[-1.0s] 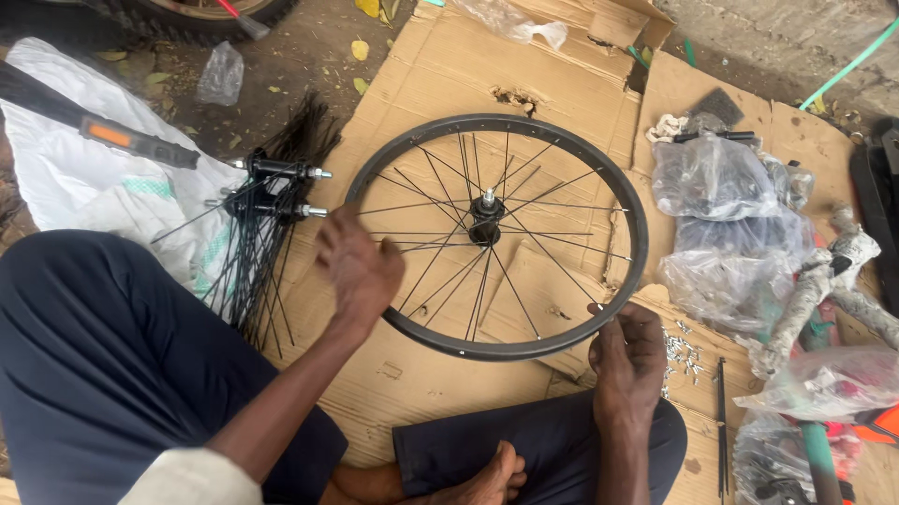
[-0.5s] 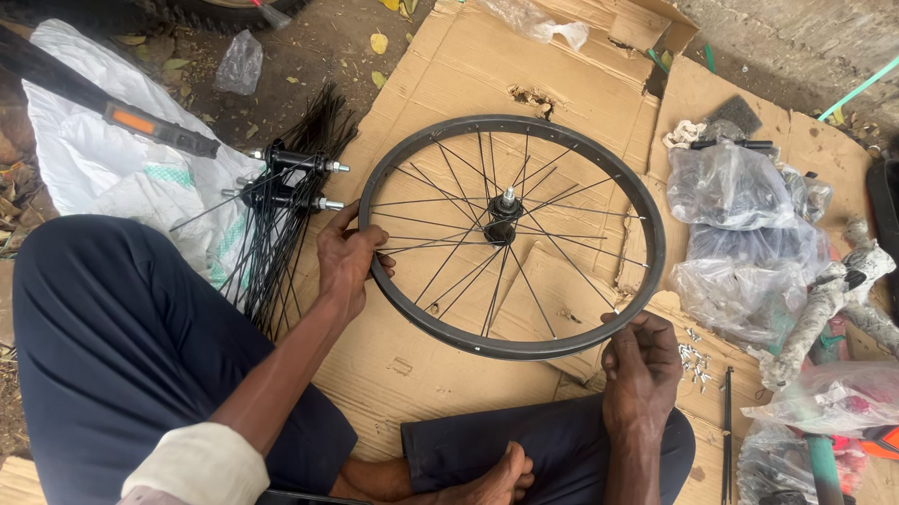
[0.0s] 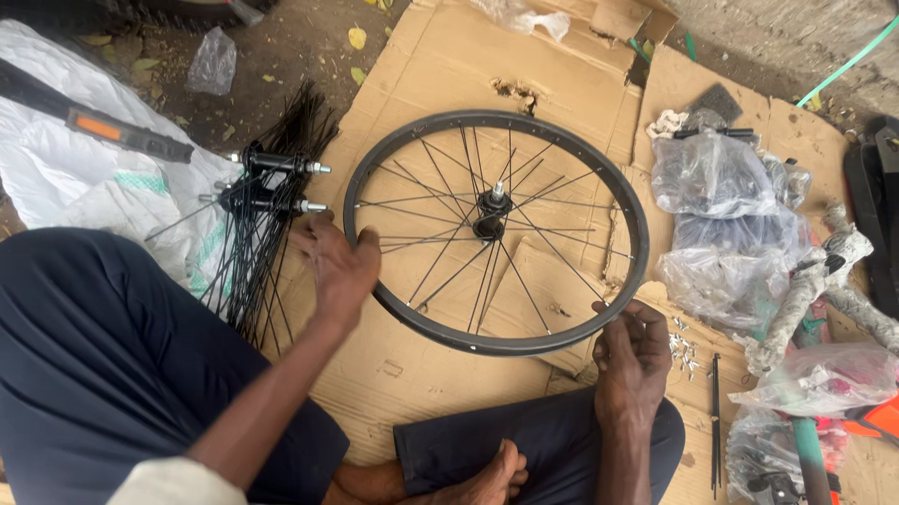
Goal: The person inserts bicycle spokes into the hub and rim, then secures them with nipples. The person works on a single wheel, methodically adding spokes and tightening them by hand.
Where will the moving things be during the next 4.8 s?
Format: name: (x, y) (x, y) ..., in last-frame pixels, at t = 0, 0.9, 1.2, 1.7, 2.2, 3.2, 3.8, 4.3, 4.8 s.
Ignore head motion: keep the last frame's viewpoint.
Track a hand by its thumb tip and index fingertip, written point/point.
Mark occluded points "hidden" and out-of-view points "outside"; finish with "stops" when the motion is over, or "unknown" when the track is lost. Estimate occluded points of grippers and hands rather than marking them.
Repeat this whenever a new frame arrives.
black spoked bicycle wheel: (494, 231) (498, 232) (499, 232) (499, 230) (499, 230) (496, 224) (568, 117) (572, 124) (583, 119)
black hub with loose spokes: (278, 163) (275, 163) (281, 159) (283, 157) (287, 154) (316, 152) stops
left hand: (370, 236)/(327, 206) (377, 153)/(371, 152) (381, 157)/(376, 161) (376, 155)/(369, 164) (382, 169)/(374, 152) (554, 359)/(552, 326) outside (519, 29)/(564, 20) (540, 8)/(556, 11)
right hand: (611, 314)/(614, 313) (611, 318)/(619, 312) (611, 319)/(623, 313) (612, 318)/(620, 313) (604, 323)/(622, 309) (619, 319)/(628, 305) (660, 308)/(656, 307) (683, 303)/(684, 304) (564, 189)/(577, 177)

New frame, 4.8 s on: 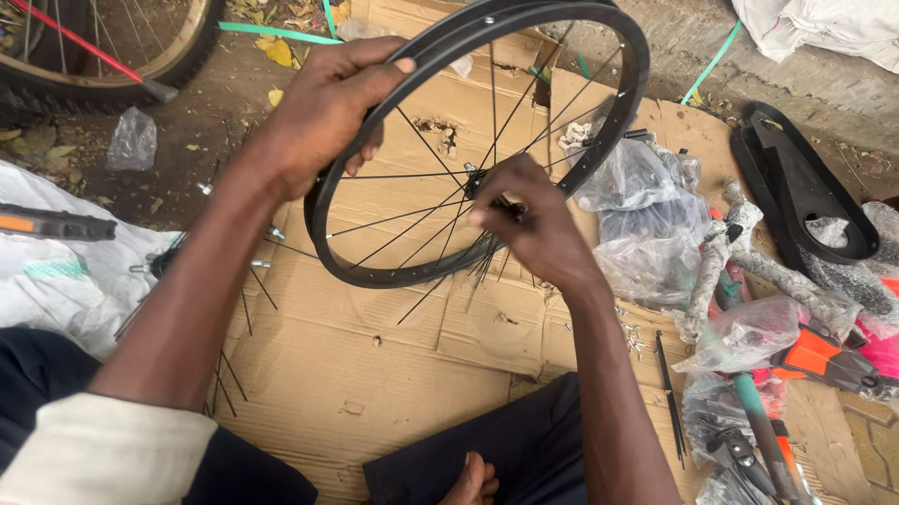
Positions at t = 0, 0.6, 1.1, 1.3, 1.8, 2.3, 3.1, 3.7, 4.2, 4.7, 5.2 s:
black spoked bicycle wheel: (476, 147) (481, 152) (464, 136) (480, 128) (437, 256) (421, 263) (421, 258) stops
left hand: (410, 62)/(431, 62) (381, 50)/(367, 76) (442, 257)/(432, 209) (414, 205)/(436, 172) (417, 154)/(432, 130) (379, 201)/(417, 134) (443, 255)/(428, 251) (438, 261)/(432, 269) (421, 271)/(416, 244) (424, 243)/(423, 254) (426, 246)/(417, 243)
right hand: (477, 210)/(487, 197) (484, 259)/(493, 224) (451, 240)/(466, 241) (469, 226)/(476, 233) (456, 228)/(443, 227) (443, 307)/(446, 289) (436, 301)/(450, 286) (441, 298)/(442, 288) (445, 299)/(452, 288) (502, 279)/(494, 264) (473, 284)/(466, 268)

